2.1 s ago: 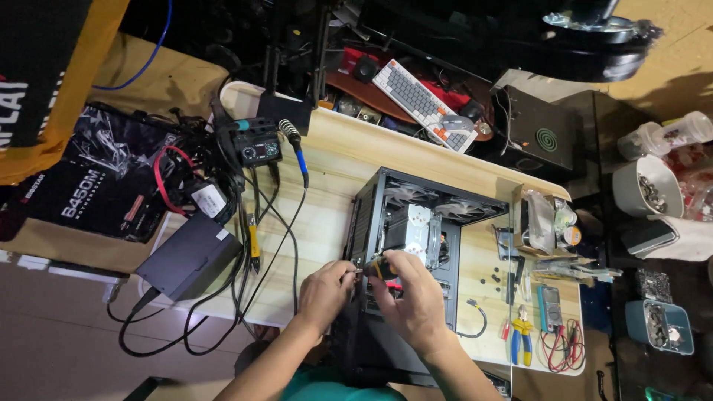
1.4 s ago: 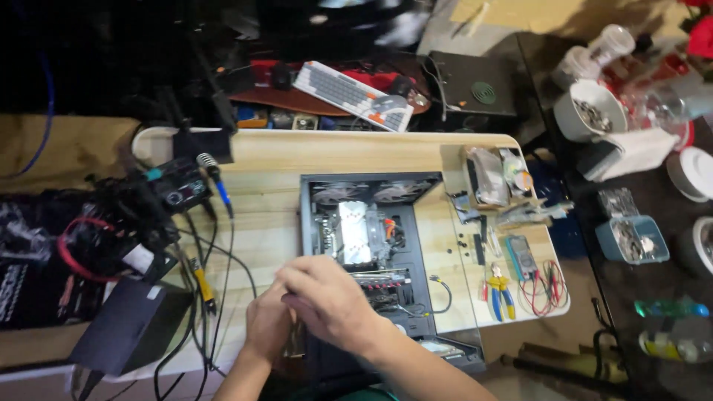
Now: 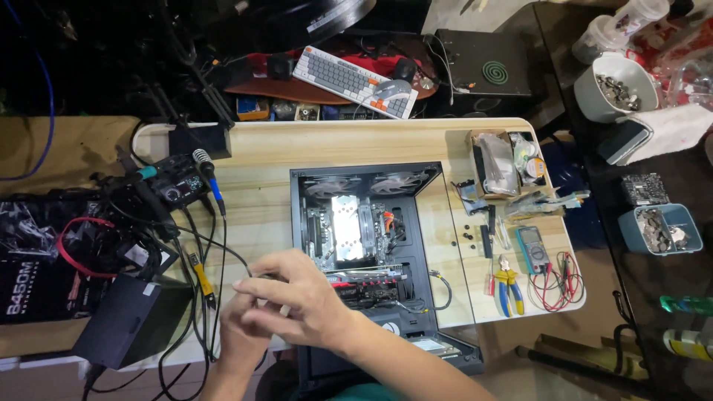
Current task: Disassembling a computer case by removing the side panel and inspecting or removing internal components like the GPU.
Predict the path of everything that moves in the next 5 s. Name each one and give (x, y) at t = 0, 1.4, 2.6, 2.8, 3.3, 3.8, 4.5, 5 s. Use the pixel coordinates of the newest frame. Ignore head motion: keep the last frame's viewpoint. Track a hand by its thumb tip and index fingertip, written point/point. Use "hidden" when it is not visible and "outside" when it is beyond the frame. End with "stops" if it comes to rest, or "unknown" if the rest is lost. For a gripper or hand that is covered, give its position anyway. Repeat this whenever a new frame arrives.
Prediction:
black and yellow screwdriver: hidden hidden hidden hidden (546, 286) (479, 306) (533, 294) (531, 291)
left hand: (275, 300)/(271, 277) (295, 280)/(293, 281) (289, 288)/(293, 289) (289, 288)/(291, 284) (262, 295)/(266, 293) (387, 282)/(391, 304) (488, 308)/(483, 316) (492, 292)/(492, 304)
right hand: (246, 316)/(236, 284) (262, 277)/(265, 266) (260, 304)/(270, 282) (276, 295)/(268, 289) (555, 298)/(561, 276) (488, 311)/(493, 297) (541, 290)/(538, 280) (500, 297)/(496, 291)

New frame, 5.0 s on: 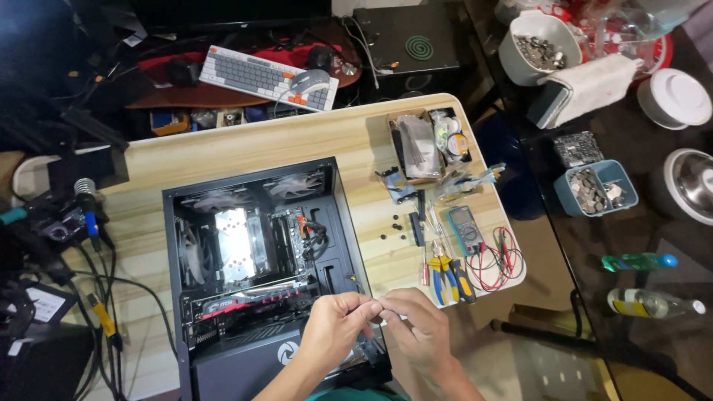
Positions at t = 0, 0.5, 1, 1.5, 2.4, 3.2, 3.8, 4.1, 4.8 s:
black and red graphics card: (252, 303) (252, 303) (252, 303) (245, 305) (267, 297) (266, 302) (267, 301) stops
left hand: (378, 302)/(383, 315) (340, 318)/(348, 317) (222, 344)/(231, 333) (222, 328)/(221, 308) (221, 318)/(233, 317) (223, 314)/(236, 308) (226, 316)/(239, 309) (226, 312)/(237, 304) (243, 314)/(234, 289)
right hand: (384, 309)/(379, 302) (402, 248)/(398, 245) (404, 244)/(398, 243) (305, 262)/(317, 284) (277, 266)/(290, 273) (272, 277)/(293, 272) (274, 275)/(298, 278) (379, 218)/(381, 226) (466, 270)/(468, 261)

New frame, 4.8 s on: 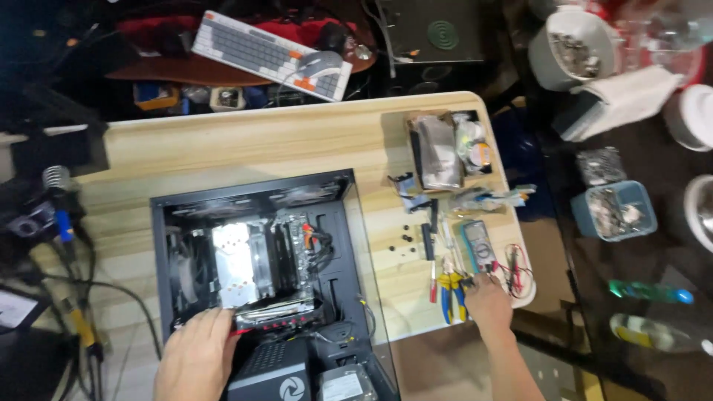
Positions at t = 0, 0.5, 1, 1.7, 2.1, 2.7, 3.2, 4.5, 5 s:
black and yellow screwdriver: (482, 303) (495, 300) (428, 283) (358, 279) (352, 286) (326, 288) (324, 294) (492, 284) (475, 290)
right hand: (474, 287)/(475, 277) (492, 310)/(499, 294) (423, 304)/(421, 267) (357, 292)/(356, 267) (346, 299)/(346, 273) (324, 302)/(321, 275) (322, 309)/(318, 284) (492, 287)/(511, 281) (470, 299)/(479, 292)

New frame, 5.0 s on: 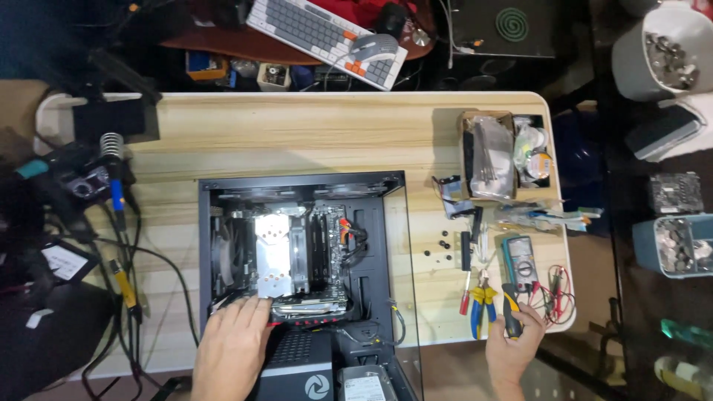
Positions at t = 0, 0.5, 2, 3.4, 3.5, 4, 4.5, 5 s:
black and yellow screwdriver: (511, 311) (501, 295) hidden (500, 320) stops
left hand: (273, 327)/(268, 299) (271, 324)/(270, 299) (251, 331)/(267, 314) (253, 328)/(266, 315) (253, 327)/(265, 313) (254, 328)/(265, 313) (253, 324)/(260, 314) (248, 327)/(260, 319)
right hand: (504, 318)/(515, 314) (489, 311)/(497, 299) (322, 300)/(313, 291) (308, 299)/(326, 302) (305, 303)/(336, 305) (346, 292)/(345, 283) (344, 290)/(343, 281) (336, 282)/(337, 278)

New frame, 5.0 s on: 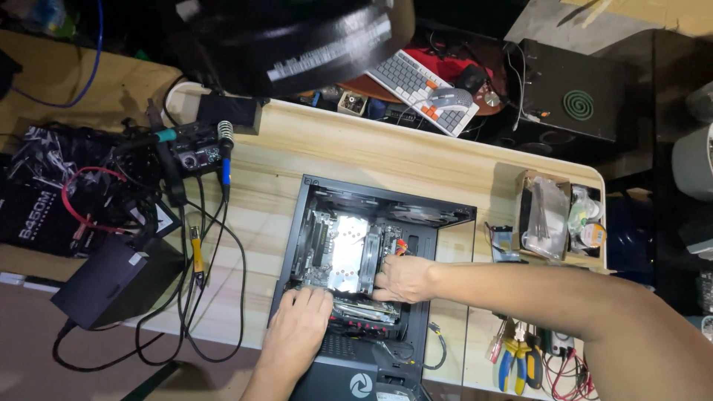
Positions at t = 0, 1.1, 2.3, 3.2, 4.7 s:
black and red graphics card: (352, 312) (353, 311) (372, 340) (404, 373) outside
left hand: (314, 308)/(324, 303) (312, 306)/(325, 303) (332, 336)/(343, 319) (320, 344)/(324, 316) outside
right hand: (386, 293)/(385, 290) (387, 295)/(394, 291) (397, 309)/(383, 303) outside/(413, 388) outside

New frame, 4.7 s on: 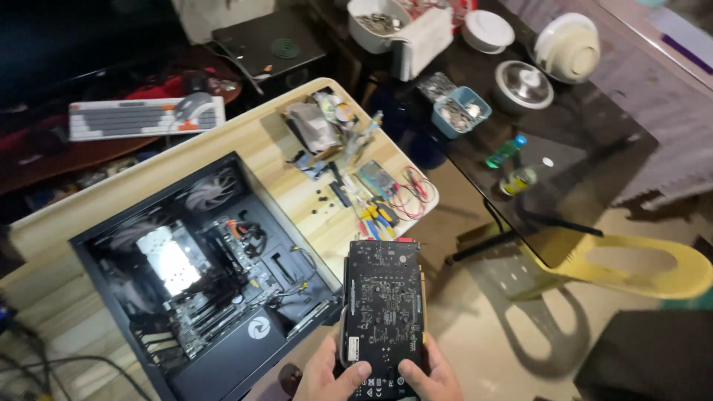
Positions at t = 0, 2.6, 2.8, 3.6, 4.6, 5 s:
black and red graphics card: (384, 314) (256, 150) stops
right hand: (401, 359)/(399, 328) (300, 184)/(304, 183) (332, 256)/(328, 246) (337, 281)/(325, 262) (337, 288)/(330, 264) (335, 289)/(329, 265)

